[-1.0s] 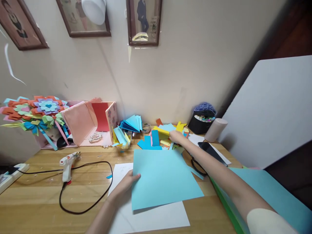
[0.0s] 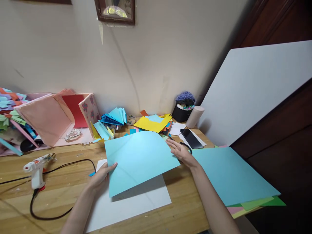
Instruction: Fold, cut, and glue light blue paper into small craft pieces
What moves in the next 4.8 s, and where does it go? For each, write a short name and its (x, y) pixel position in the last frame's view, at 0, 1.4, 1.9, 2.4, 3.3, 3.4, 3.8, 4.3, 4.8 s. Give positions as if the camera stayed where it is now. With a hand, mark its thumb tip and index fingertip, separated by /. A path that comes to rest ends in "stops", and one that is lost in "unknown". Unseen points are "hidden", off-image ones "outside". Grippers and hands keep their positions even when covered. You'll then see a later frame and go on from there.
light blue paper sheet: (140, 161) (136, 165) (127, 168) (125, 168) (128, 168) stops
left hand: (118, 165)/(120, 159) (122, 164)/(126, 160) (113, 157)/(124, 155) (121, 162)/(124, 160) stops
right hand: (172, 149)/(167, 139) (148, 153)/(146, 145) unknown

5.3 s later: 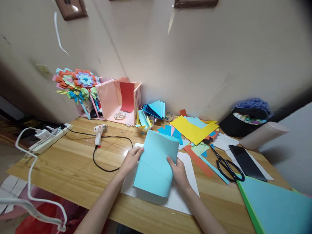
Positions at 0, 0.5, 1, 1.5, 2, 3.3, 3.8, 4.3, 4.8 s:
light blue paper sheet: (156, 164) (124, 153) (122, 157) (132, 156) (162, 161) (167, 141) (168, 140) (169, 144) (166, 148)
left hand: (143, 148)/(145, 152) (101, 143)/(100, 143) (101, 144)/(98, 145) (105, 141)/(108, 138) (156, 147)/(157, 147) (158, 119)/(161, 117) (158, 119)/(161, 118) (161, 123)/(162, 122) (161, 125)/(163, 125)
right hand: (168, 157)/(165, 154) (134, 147)/(133, 146) (132, 150)/(131, 149) (141, 149)/(140, 149) (174, 150)/(169, 147) (188, 127)/(184, 126) (186, 126)/(183, 122) (193, 124)/(183, 123) (194, 123)/(186, 121)

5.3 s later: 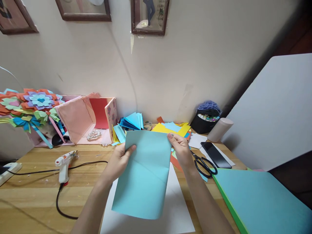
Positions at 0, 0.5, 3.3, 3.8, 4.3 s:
light blue paper sheet: (144, 174) (143, 166) (156, 183) (155, 190) (163, 183)
right hand: (169, 134)/(171, 145) (159, 143)/(155, 146) (170, 168)/(163, 167) (165, 173)/(161, 171) (170, 169)/(165, 166)

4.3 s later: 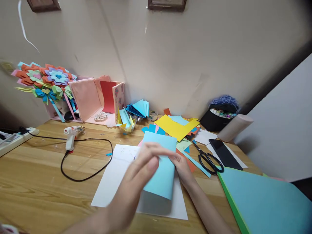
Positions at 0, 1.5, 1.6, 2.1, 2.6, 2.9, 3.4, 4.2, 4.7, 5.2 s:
light blue paper sheet: (161, 166) (157, 167) (157, 166) (157, 168) (156, 166) (153, 159) (151, 156) (147, 149) (146, 148) (173, 147)
left hand: (148, 150)/(148, 145) (151, 165)/(152, 161) (151, 165)/(152, 162) (151, 164)/(152, 163) (153, 166)/(152, 162) (147, 159)/(146, 155) (144, 155)/(143, 152) (139, 152)/(139, 148) (139, 151)/(139, 148) (167, 149)/(165, 146)
right hand: (170, 153)/(165, 152) (172, 150)/(168, 145) (173, 150)/(169, 145) (177, 152)/(170, 149) (175, 151)/(167, 148) (166, 156)/(161, 152) (164, 157)/(160, 161) (159, 161)/(159, 168) (157, 168)/(155, 167) (199, 147)/(199, 151)

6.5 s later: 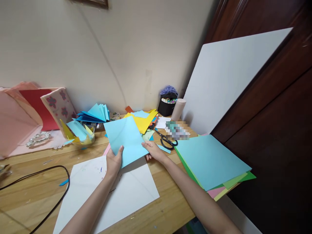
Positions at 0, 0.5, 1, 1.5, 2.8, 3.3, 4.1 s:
light blue paper sheet: (125, 140) (125, 140) (134, 122) (133, 133) (128, 134) stops
left hand: (123, 146)/(120, 143) (121, 144)/(118, 142) (115, 143)/(124, 146) (133, 150)/(131, 160) (134, 150)/(134, 157) stops
right hand: (141, 144)/(142, 149) (139, 150)/(139, 153) (139, 144)/(140, 148) (137, 150)/(139, 151) (169, 128)/(166, 123) (179, 139)/(174, 133) (166, 127)/(162, 123)

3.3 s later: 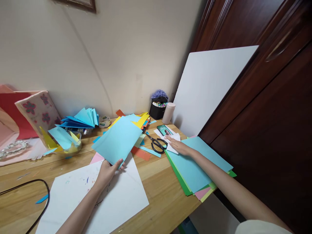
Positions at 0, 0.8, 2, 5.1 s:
light blue paper sheet: (117, 142) (119, 141) (119, 147) (118, 171)
left hand: (123, 158)/(124, 164) (125, 158)/(124, 165) (115, 178)/(114, 185) unknown
right hand: (169, 143)/(165, 137) (157, 131)/(153, 127) (122, 170)/(123, 173) unknown

